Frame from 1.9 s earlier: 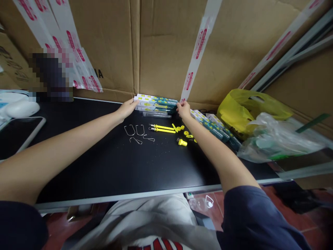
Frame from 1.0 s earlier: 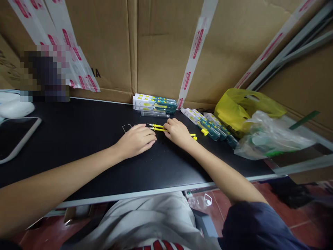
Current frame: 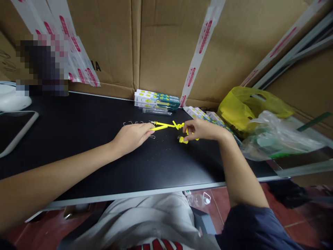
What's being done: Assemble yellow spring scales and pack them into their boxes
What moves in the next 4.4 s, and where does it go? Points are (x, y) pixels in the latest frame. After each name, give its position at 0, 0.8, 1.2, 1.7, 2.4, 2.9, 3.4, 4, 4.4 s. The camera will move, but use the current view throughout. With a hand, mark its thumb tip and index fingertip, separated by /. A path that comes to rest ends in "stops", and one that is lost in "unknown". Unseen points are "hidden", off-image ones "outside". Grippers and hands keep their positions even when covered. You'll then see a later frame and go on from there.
yellow rod with spring: (156, 128) (157, 134) (158, 135) (159, 136) (158, 137) (157, 138) (154, 129) (148, 125) (154, 137)
yellow ring cap: hidden (187, 131) (181, 126) (171, 135) (163, 137) (160, 137) hidden hidden hidden
small wire hook: (152, 137) (152, 137) (152, 137) (152, 137) (152, 137) (152, 137) (152, 137) (150, 136) (160, 144)
left hand: (153, 132)/(152, 130) (154, 136)/(155, 135) (154, 136)/(156, 136) (154, 138)/(156, 137) (155, 139)/(156, 139) (156, 140)/(155, 135) (149, 129)/(153, 132) (143, 125)/(149, 125) (154, 141)/(152, 140)
right hand: (183, 139)/(184, 134) (188, 132)/(189, 130) (184, 131)/(182, 128) (174, 139)/(171, 136) (163, 141)/(164, 136) (159, 143)/(163, 136) (161, 138)/(159, 127) (157, 141)/(154, 138) (166, 145)/(164, 144)

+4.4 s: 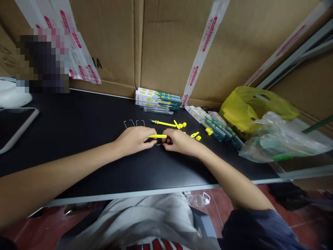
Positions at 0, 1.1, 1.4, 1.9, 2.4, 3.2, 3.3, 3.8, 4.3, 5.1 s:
small wire hook: (160, 144) hidden hidden (159, 135) (161, 136) (160, 137) stops
left hand: (155, 140)/(153, 140) (156, 135)/(153, 141) (158, 135)/(157, 136) (156, 132)/(156, 137) (157, 136)/(159, 137) (156, 138)/(152, 144) (156, 138)/(152, 144) (154, 139)/(152, 142) (155, 139)/(152, 143) (152, 138)/(149, 142)
right hand: (167, 145)/(165, 144) (161, 136)/(163, 133) (161, 132)/(165, 131) (162, 132)/(164, 135) (162, 131)/(164, 134) (161, 137)/(164, 139) (161, 137)/(163, 140) (160, 138)/(165, 139) (160, 138)/(161, 139) (158, 136)/(162, 137)

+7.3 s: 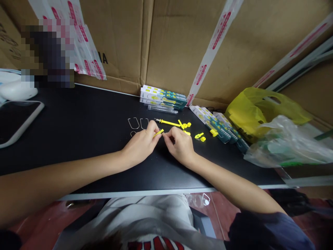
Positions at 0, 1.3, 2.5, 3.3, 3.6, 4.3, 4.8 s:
yellow rod with spring: (158, 133) (161, 132) (156, 135) (159, 137) (155, 133) (156, 117) (148, 117)
yellow ring cap: hidden hidden hidden hidden (146, 132) (165, 127) (147, 133)
small wire hook: (163, 134) (164, 133) (167, 133) hidden hidden hidden (152, 142)
left hand: (159, 134)/(157, 134) (162, 133)/(158, 137) (164, 134)/(163, 135) (160, 139)/(160, 138) (160, 132)/(159, 124) (158, 113)/(154, 111) (153, 109)/(151, 105)
right hand: (165, 133)/(168, 140) (166, 135)/(169, 141) (168, 134)/(171, 138) (166, 139)/(168, 137) (166, 136)/(169, 136) (166, 130)/(168, 130) (162, 136)/(160, 134)

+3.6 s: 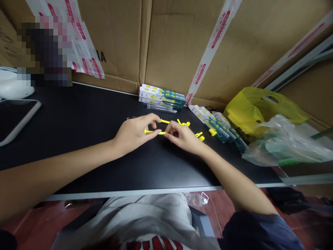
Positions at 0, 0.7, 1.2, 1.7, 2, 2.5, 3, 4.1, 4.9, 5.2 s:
yellow rod with spring: (153, 132) (155, 116) (147, 116) (151, 120) (153, 117) hidden hidden (152, 129) stops
yellow ring cap: (145, 131) (164, 126) (146, 132) (141, 139) hidden hidden hidden hidden hidden hidden
yellow slotted adjusting screw: (199, 135) (199, 135) (199, 135) (199, 135) (199, 135) (199, 135) (199, 135) (169, 132) (169, 135) (168, 135)
left hand: (159, 131)/(158, 123) (157, 112)/(153, 110) (152, 108)/(150, 104) (158, 121)/(151, 116) (156, 116)/(160, 118) (158, 123)/(162, 125) (157, 124)/(159, 128) (161, 130)/(160, 130) stops
right hand: (165, 135)/(168, 135) (165, 129)/(167, 129) (161, 135)/(159, 134) (166, 129)/(164, 130) (188, 121)/(187, 121) (203, 131)/(200, 130) (200, 128)/(197, 128) (167, 134)/(174, 133) (166, 136)/(168, 132) (166, 136)/(168, 132)

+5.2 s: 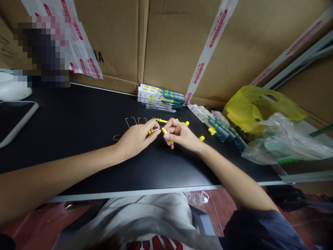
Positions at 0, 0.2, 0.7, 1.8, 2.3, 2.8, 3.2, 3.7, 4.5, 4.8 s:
yellow rod with spring: (151, 131) (151, 131) (151, 132) hidden hidden hidden hidden (150, 141) (145, 136) (144, 137)
yellow slotted adjusting screw: (167, 135) (167, 134) (165, 134) (164, 134) (166, 135) (166, 134) (169, 131) (169, 131) (161, 116) (161, 117)
left hand: (159, 132)/(158, 132) (159, 131)/(158, 132) (159, 132)/(157, 132) (159, 132)/(157, 136) (159, 136)/(157, 139) (160, 137)/(155, 141) (162, 135)/(160, 144) (160, 134)/(161, 137) (157, 121)/(158, 128) (157, 122)/(158, 128)
right hand: (164, 136)/(167, 131) (164, 134)/(166, 130) (163, 137)/(167, 132) (160, 139)/(165, 135) (163, 136)/(171, 138) (167, 131)/(172, 135) (169, 128)/(174, 133) (169, 129)/(171, 131) (172, 112)/(170, 109) (175, 112)/(173, 109)

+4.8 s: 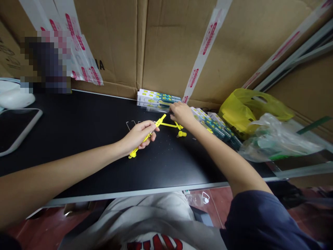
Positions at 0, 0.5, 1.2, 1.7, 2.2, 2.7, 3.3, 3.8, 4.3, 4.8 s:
yellow rod with spring: (145, 139) (149, 140) (150, 139) (152, 140) (152, 141) (170, 124) (174, 120) stops
yellow ring cap: (133, 154) (132, 155) (136, 154) (140, 151) (141, 154) (159, 133) (163, 131) stops
yellow slotted adjusting screw: (160, 120) (166, 125) (169, 124) (173, 123) (172, 123) (195, 103) (200, 100) (200, 100) (199, 96) (200, 94)
clear plastic tube: (160, 110) (188, 104) (182, 113) (181, 116) (176, 117) (200, 97) (205, 95) (205, 95) (192, 103) (185, 108)
left hand: (157, 125)/(157, 131) (160, 129)/(160, 135) (156, 132)/(159, 129) (156, 136)/(157, 121) (154, 139)/(160, 124) (163, 134)/(161, 129) (161, 135)/(159, 136) (164, 134)/(162, 138) (164, 131)/(162, 138) (165, 131)/(163, 138)
right hand: (173, 114)/(171, 112) (177, 114)/(180, 114) (164, 127)/(170, 122) (163, 127)/(170, 124) (161, 132)/(165, 127) (180, 112)/(185, 107) (186, 108)/(188, 102) (186, 107)/(188, 103) (176, 115)/(178, 113) (169, 122)/(172, 119)

